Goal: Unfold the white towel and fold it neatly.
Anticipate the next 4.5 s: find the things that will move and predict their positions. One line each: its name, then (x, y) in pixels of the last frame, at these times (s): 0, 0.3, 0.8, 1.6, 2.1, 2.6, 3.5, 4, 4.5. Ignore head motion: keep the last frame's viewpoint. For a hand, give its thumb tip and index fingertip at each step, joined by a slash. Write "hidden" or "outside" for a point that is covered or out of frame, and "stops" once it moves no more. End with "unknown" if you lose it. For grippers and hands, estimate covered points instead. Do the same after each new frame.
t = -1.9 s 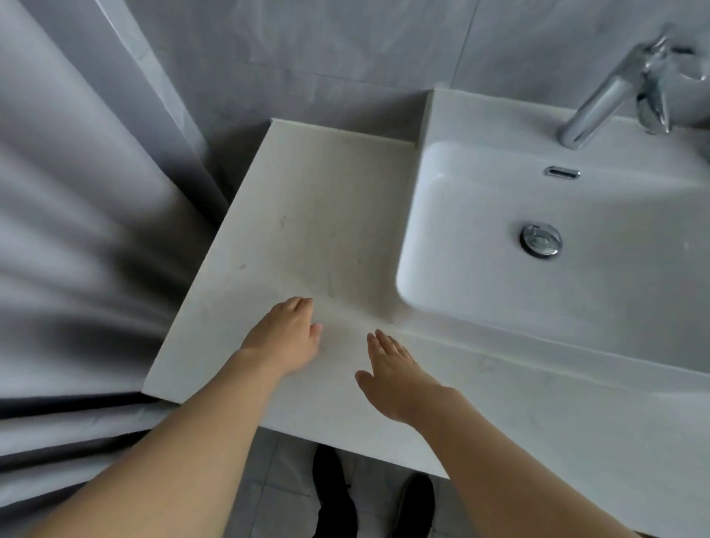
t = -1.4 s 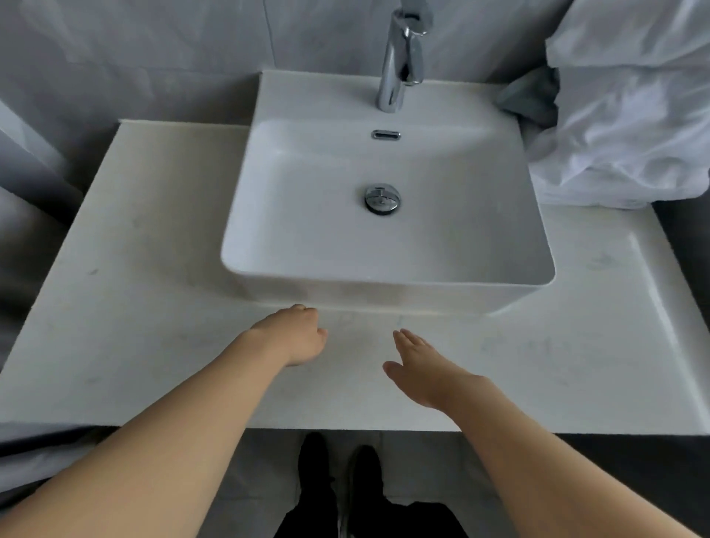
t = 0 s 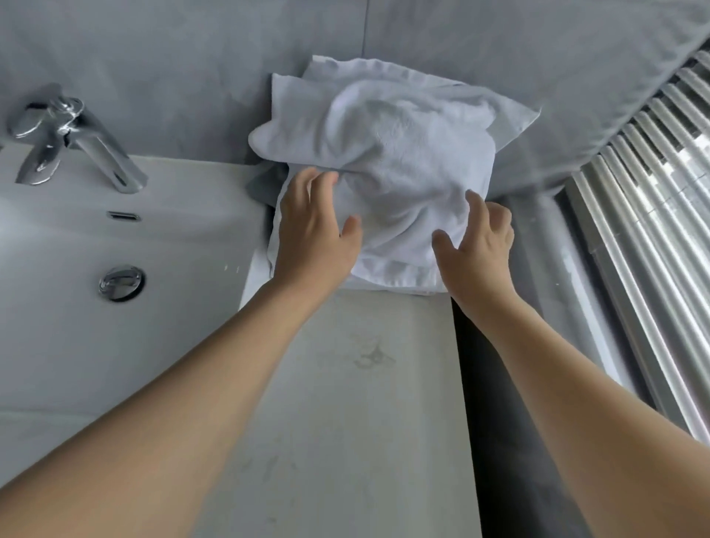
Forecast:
plain white towel: (399, 172) (399, 172) (405, 181) (408, 184) (395, 193) (358, 305) (330, 286) (329, 327) (351, 407)
cream cloth: hidden hidden hidden hidden (474, 226) (362, 200) (410, 207) (400, 239) (392, 322)
left hand: (350, 218)/(332, 181) (377, 185)/(347, 137) (342, 145)/(329, 148) (346, 166)/(333, 151) (342, 157)/(343, 160) (365, 268)/(339, 269) (320, 232)/(314, 248) (317, 288)/(335, 285) (312, 356)/(326, 319)
right hand: (440, 231)/(468, 191) (439, 212)/(466, 175) (468, 172)/(480, 156) (447, 191)/(443, 174) (408, 174)/(457, 100) (394, 168)/(405, 125) (376, 301)/(382, 295) (371, 339)/(377, 316) (371, 414)/(366, 416)

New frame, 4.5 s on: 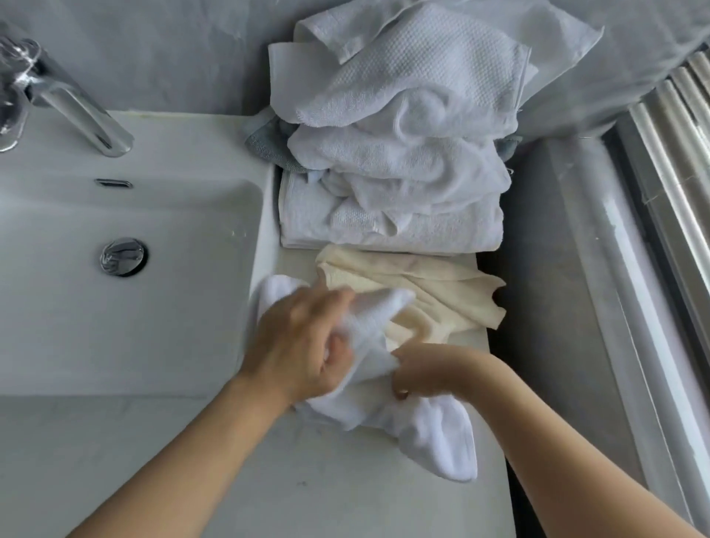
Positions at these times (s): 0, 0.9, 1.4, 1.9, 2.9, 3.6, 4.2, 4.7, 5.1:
plain white towel: (377, 383) (360, 393) stops
cream cloth: (416, 291) (394, 292) (484, 289) stops
white towel with textured border: (405, 94) (405, 94) (405, 94) (423, 77) (400, 230) (405, 289) (365, 313) (363, 283) (363, 283)
white terry towel: (521, 31) (521, 31) (521, 31) (521, 31) (521, 31) (521, 31) (521, 31) (521, 31) (428, 17)
left hand: (334, 335)/(347, 294) (322, 336)/(320, 293) (345, 206)/(338, 166) (366, 119)/(349, 120) (394, 286)/(400, 268) (350, 270)/(351, 249) (354, 333)/(342, 278) (387, 94)/(358, 41) (402, 68)/(374, 67)
right hand: (398, 388)/(393, 390) (382, 357)/(394, 349) (451, 177)/(456, 128) (472, 108)/(478, 113) (453, 211)/(449, 223) (446, 266)/(440, 276) (394, 343)/(404, 298) (485, 101)/outside (493, 67)/(505, 74)

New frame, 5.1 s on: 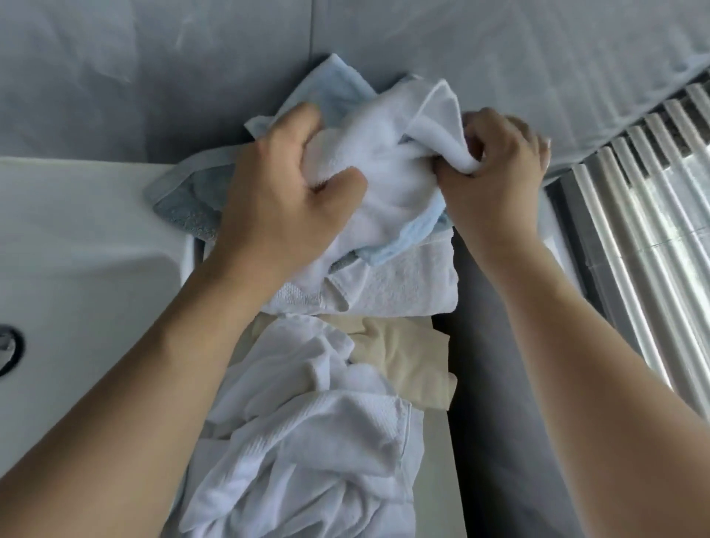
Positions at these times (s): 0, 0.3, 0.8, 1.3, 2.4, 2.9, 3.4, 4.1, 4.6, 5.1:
white terry towel: (383, 172) (341, 346) (327, 431) (448, 439) stops
light blue towel: (338, 94) (338, 94) (338, 94) (369, 166) (356, 456) (347, 444) (359, 501) outside (354, 475) (381, 492)
grey towel with striped edge: (194, 194) (194, 194) (194, 194) (194, 194) (334, 372) (289, 450) (323, 395) (326, 425) (284, 446) (285, 457)
left hand: (347, 170)/(312, 170) (299, 304)/(306, 280) (285, 379)/(263, 340) (342, 247)/(338, 171) (315, 403)/(296, 406) (353, 325)/(333, 258) (285, 474)/(259, 470) (317, 505)/(314, 390) (276, 408)/(278, 370) (327, 255)/(299, 174)
right hand: (451, 150)/(464, 159) (430, 298)/(431, 270) (370, 381)/(377, 330) (405, 219)/(440, 183) (373, 386)/(384, 384) (369, 406)/(381, 380) (396, 393)/(393, 393) (380, 437)/(389, 399) (368, 380)/(368, 367) (398, 246)/(429, 185)

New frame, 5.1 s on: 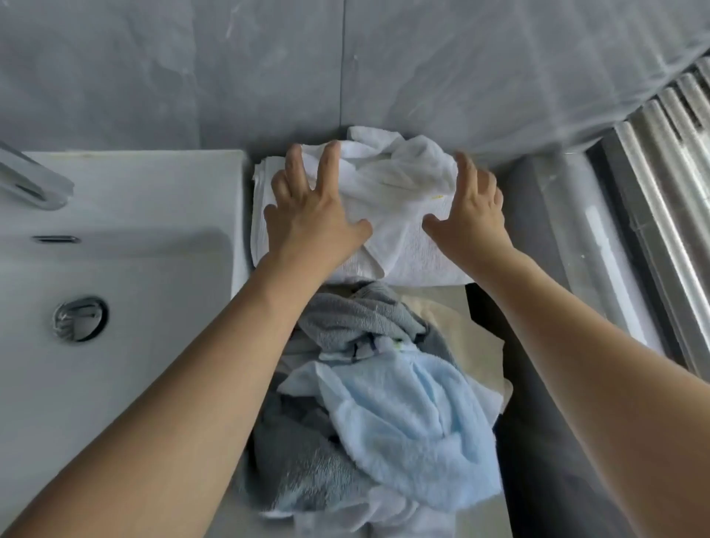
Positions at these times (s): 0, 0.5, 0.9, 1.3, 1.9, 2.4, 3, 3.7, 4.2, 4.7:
white towel with gold embroidery: (383, 183) (398, 149) (388, 263) (341, 398) (333, 415) (333, 415) (320, 385) (155, 508) outside outside
left hand: (362, 223)/(334, 148) (390, 183)/(357, 158) (365, 296)/(320, 264) (317, 432)/(256, 357) (305, 457)/(256, 331) (345, 456)/(296, 318) (306, 381)/(302, 362) (134, 467)/(120, 396) outside outside
right hand: (430, 214)/(460, 153) (406, 179)/(424, 137) (419, 288)/(425, 230) (387, 411)/(413, 340) (401, 406)/(431, 330) (387, 386)/(399, 326) (353, 338)/(361, 334) (198, 435)/(218, 364) outside outside

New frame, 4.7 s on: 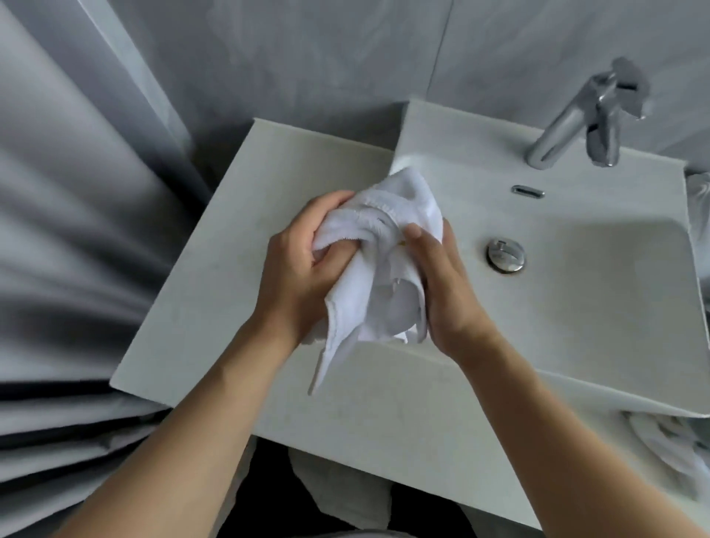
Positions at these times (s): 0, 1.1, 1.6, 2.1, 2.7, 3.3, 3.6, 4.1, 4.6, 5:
white towel with gold embroidery: (375, 261) (225, 301) (225, 261) (222, 278) (214, 238) (233, 262) (241, 265) (274, 227) (287, 206) (285, 203)
left hand: (351, 227)/(355, 196) (209, 262)/(222, 261) (184, 249)/(188, 242) (205, 250)/(201, 219) (173, 174)/(176, 178) (219, 204)/(211, 188) (254, 219)/(224, 187) (267, 184)/(246, 160) (272, 173)/(257, 149) (275, 174)/(261, 149)
right hand: (408, 223)/(393, 210) (284, 305)/(300, 303) (308, 282)/(302, 275) (290, 270)/(265, 261) (300, 192)/(296, 193) (276, 216)/(293, 222) (292, 216)/(318, 203) (345, 192)/(348, 198) (369, 174)/(378, 165) (321, 171)/(337, 150)

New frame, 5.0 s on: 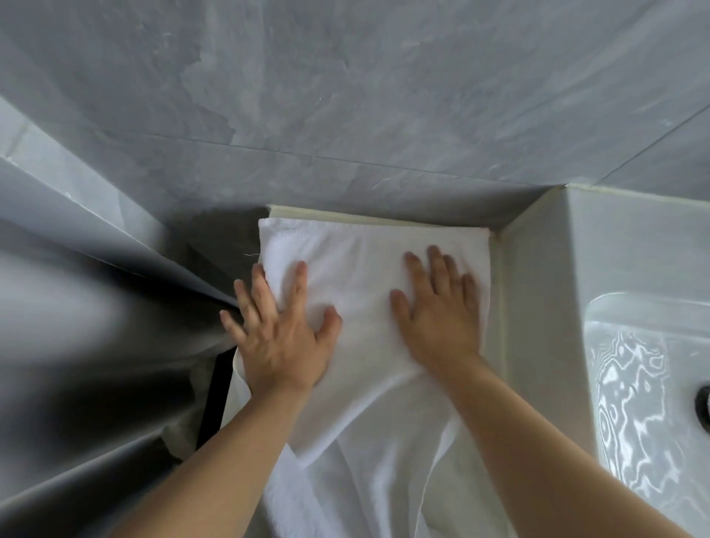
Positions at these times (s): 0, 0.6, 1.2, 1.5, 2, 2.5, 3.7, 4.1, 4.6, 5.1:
white towel with gold embroidery: (366, 372) (361, 370) (362, 361) (368, 360) (364, 359) (367, 363) (387, 412) (374, 412) (372, 443) (366, 484)
left hand: (330, 308)/(297, 265) (317, 271)/(301, 225) (339, 268)/(317, 220) (340, 290)/(331, 241) (329, 310)/(323, 261) (331, 309)/(324, 258) (355, 397)/(348, 338) (294, 468)/(273, 415) (294, 477)/(271, 414) (276, 503)/(257, 467)
right hand: (402, 291)/(418, 251) (417, 292)/(433, 253) (430, 297)/(436, 261) (432, 292)/(442, 262) (430, 286)/(458, 254) (432, 285)/(455, 252) (442, 409)/(463, 357) (447, 407)/(464, 358) outside/(432, 528) outside

